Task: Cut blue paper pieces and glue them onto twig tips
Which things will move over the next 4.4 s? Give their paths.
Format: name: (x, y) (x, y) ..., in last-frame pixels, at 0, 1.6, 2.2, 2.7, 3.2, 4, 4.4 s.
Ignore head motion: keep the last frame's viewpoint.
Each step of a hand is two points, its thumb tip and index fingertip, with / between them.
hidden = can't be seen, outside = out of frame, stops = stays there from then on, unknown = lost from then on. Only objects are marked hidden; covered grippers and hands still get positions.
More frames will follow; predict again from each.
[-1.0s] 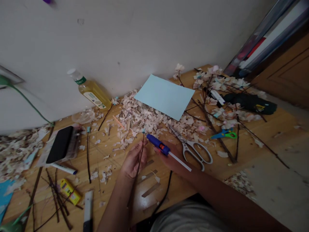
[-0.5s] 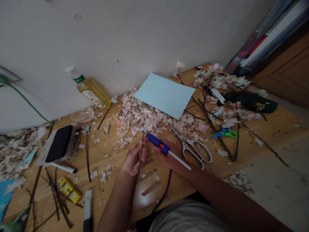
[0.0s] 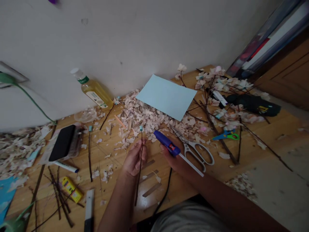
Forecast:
blue hot glue gun: (168, 143) (160, 146) (161, 146) stops
thin twig with blue paper tip: (140, 168) hidden (147, 172) (145, 171) (144, 170) (142, 169) (145, 169)
right hand: (162, 146)/(164, 149) (155, 149)/(156, 150) (156, 148)/(158, 150) stops

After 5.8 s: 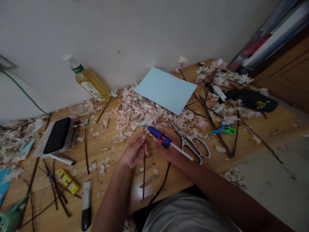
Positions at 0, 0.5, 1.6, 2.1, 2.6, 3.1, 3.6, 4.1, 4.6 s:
thin twig with blue paper tip: (144, 160) (145, 160) (126, 152) (126, 152) (127, 152) (127, 155) stops
left hand: (146, 135)/(145, 144) (146, 135)/(146, 142) (136, 140)/(140, 145) (136, 141)/(141, 146) (137, 138)/(141, 143) stops

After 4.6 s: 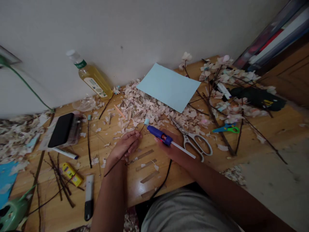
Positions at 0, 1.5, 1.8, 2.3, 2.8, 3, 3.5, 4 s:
blue hot glue gun: (161, 135) (169, 131) (167, 132) stops
right hand: (156, 138)/(159, 141) (162, 134)/(161, 137) (161, 134)/(163, 140) (160, 134)/(162, 140) (160, 134)/(164, 140) (160, 134)/(165, 142) stops

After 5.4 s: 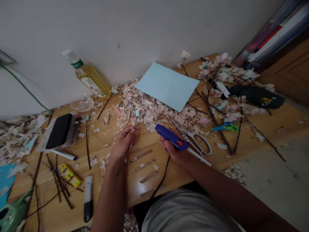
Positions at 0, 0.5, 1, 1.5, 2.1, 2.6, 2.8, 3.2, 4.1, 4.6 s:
blue hot glue gun: (172, 137) (171, 129) stops
thin twig with blue paper tip: (130, 142) (141, 144) (138, 145) (137, 145) stops
left hand: (137, 129)/(139, 129) (148, 135)/(150, 135) (145, 134)/(148, 135) (143, 133)/(148, 135) stops
right hand: (162, 139)/(161, 140) (165, 131)/(163, 135) stops

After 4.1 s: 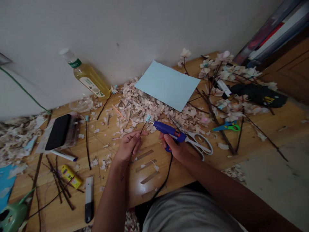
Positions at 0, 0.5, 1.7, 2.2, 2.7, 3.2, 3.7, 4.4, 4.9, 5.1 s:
left hand: (141, 133)/(146, 137) (142, 134)/(147, 137) (146, 136)/(149, 135) (144, 135)/(149, 135) (145, 135)/(149, 135) (144, 135)/(149, 135) (145, 135)/(149, 135) (146, 135)/(149, 135) (148, 136)/(150, 135) (149, 137)/(150, 135)

